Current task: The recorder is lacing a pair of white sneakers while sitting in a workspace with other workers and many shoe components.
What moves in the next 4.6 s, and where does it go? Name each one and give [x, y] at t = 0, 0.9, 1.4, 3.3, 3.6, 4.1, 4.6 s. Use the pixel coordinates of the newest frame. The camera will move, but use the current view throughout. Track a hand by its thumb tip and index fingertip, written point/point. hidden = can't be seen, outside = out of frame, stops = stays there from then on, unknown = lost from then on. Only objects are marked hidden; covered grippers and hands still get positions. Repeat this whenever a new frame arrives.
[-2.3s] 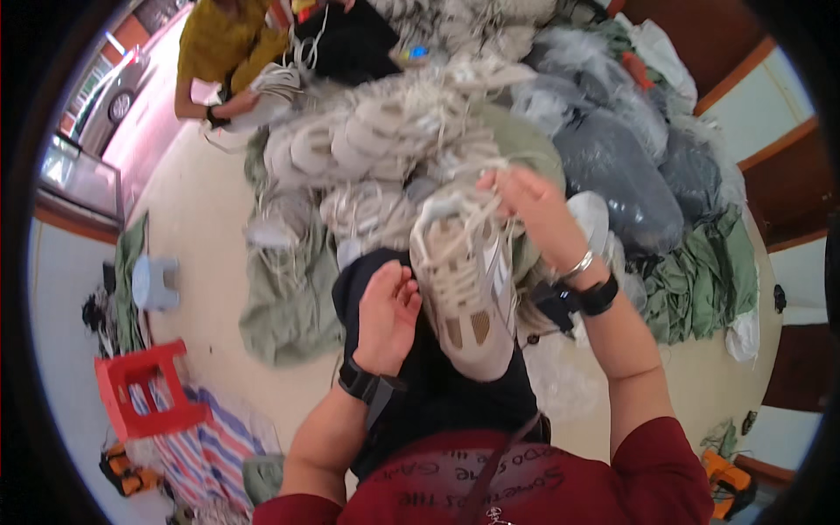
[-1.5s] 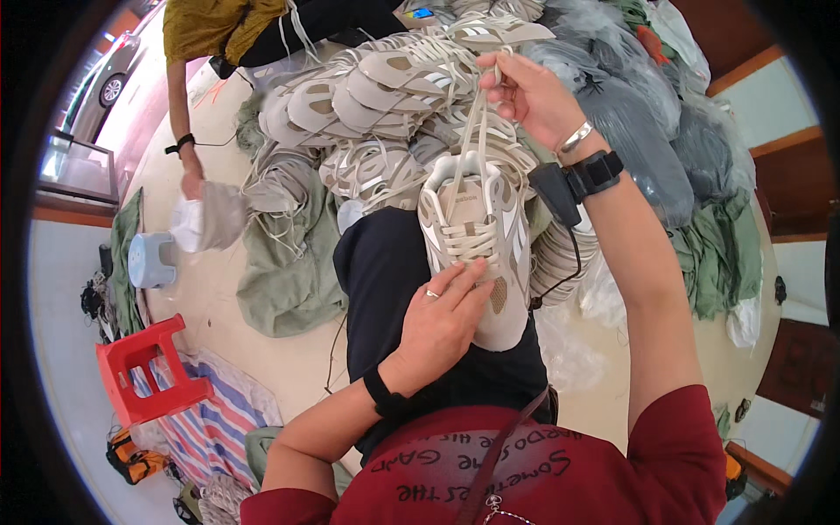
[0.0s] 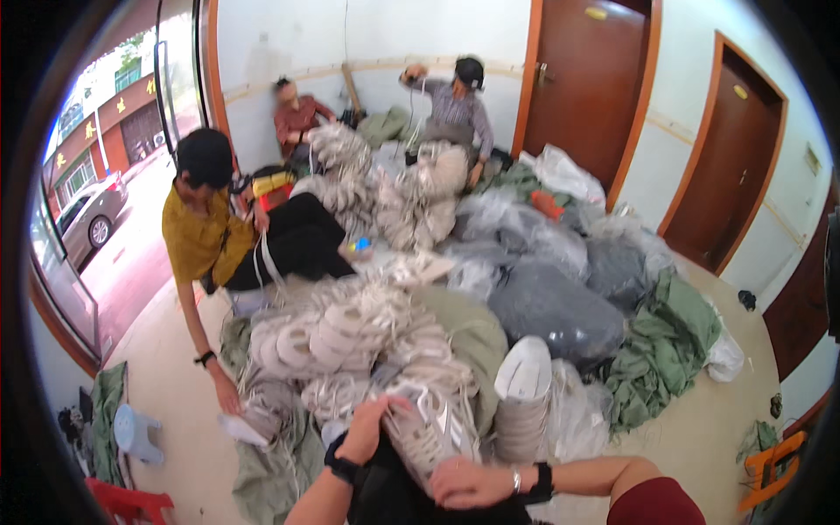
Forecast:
off-white shoelace: [420, 440] [406, 424] [404, 415] [431, 427] stops
left hand: [387, 400]/[407, 408] [381, 399]/[357, 412] [384, 398]/[367, 406] outside outside [258, 521]/[267, 518] [250, 511]/[253, 507]
right hand: [449, 503]/[441, 497] [425, 417]/[415, 413] [420, 425]/[406, 414] [649, 373]/[640, 377] [645, 377]/[637, 380] [638, 384]/[632, 386] [630, 390]/[626, 385]

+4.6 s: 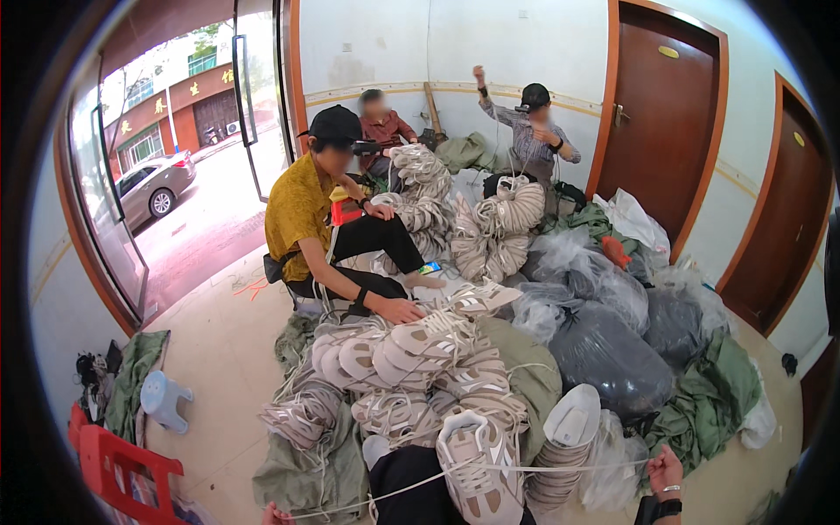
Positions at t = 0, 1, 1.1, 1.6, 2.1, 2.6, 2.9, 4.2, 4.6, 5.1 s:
left hand: [268, 506]/[272, 503] [362, 475]/[368, 478] [396, 475]/[402, 477] [416, 474]/[416, 473] [414, 475]/[414, 474] [415, 475]/[414, 474] [415, 475]/[414, 474] [414, 477]/[414, 475] [430, 474]/[433, 475] [438, 463]/[434, 466]
right hand: [666, 451]/[662, 444] [565, 456]/[565, 450] [521, 473]/[518, 469] [491, 483]/[489, 484] [492, 481]/[490, 481] [491, 480]/[489, 480] [493, 479]/[491, 479] [496, 476]/[493, 478] [507, 477]/[503, 471] [506, 445]/[501, 433]

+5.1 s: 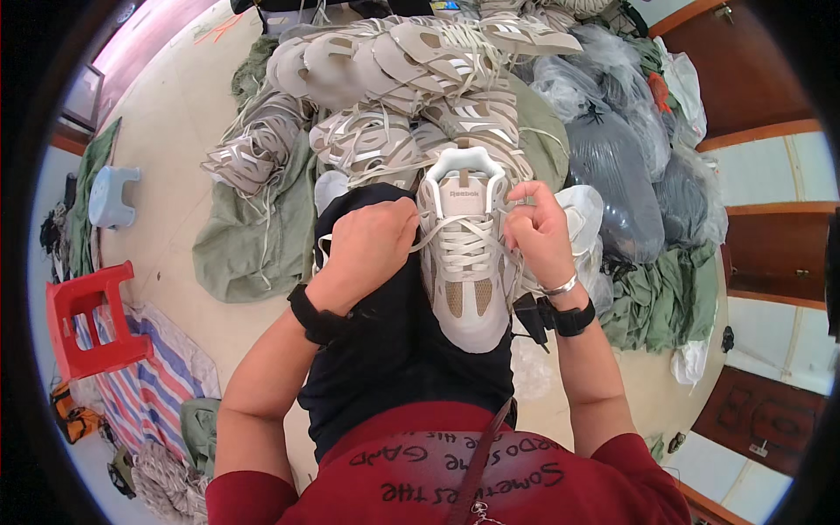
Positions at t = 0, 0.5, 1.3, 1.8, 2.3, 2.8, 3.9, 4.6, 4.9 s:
left hand: [415, 218]/[407, 221] [419, 218]/[410, 220] [418, 219]/[409, 219] [420, 226]/[430, 211] [442, 215]/[432, 209] [435, 214]/[428, 207] [468, 161]/[463, 157] [436, 224]/[437, 216] [432, 225]/[433, 217]
right hand: [512, 217]/[510, 198] [505, 209]/[502, 190] [487, 215]/[484, 194] [498, 231]/[491, 217] [492, 224]/[494, 209] [482, 211]/[488, 205] [475, 168]/[458, 176] [472, 177]/[453, 181] [471, 179]/[452, 183]

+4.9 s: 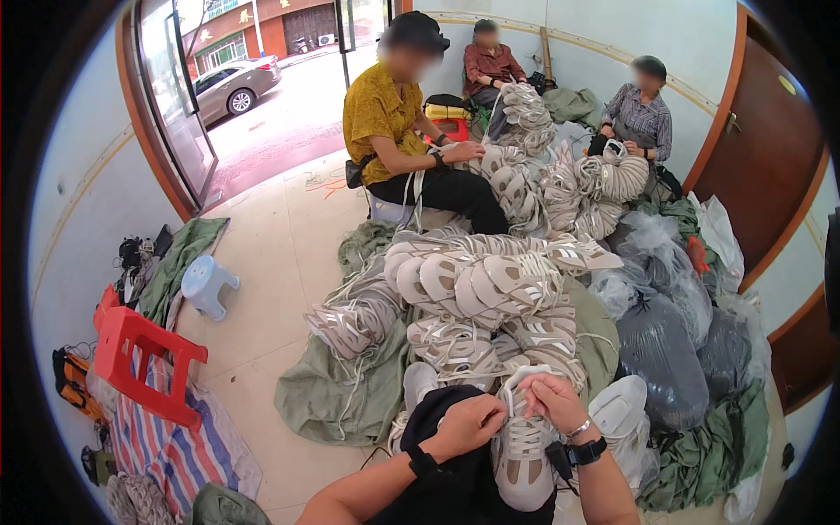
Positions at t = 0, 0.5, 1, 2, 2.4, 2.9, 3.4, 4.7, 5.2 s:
right hand: [535, 383]/[521, 385] [538, 382]/[523, 384] [542, 375]/[528, 379] [521, 374]/[511, 382] [517, 380]/[506, 384] [515, 381]/[502, 385] [520, 381]/[507, 386] stops

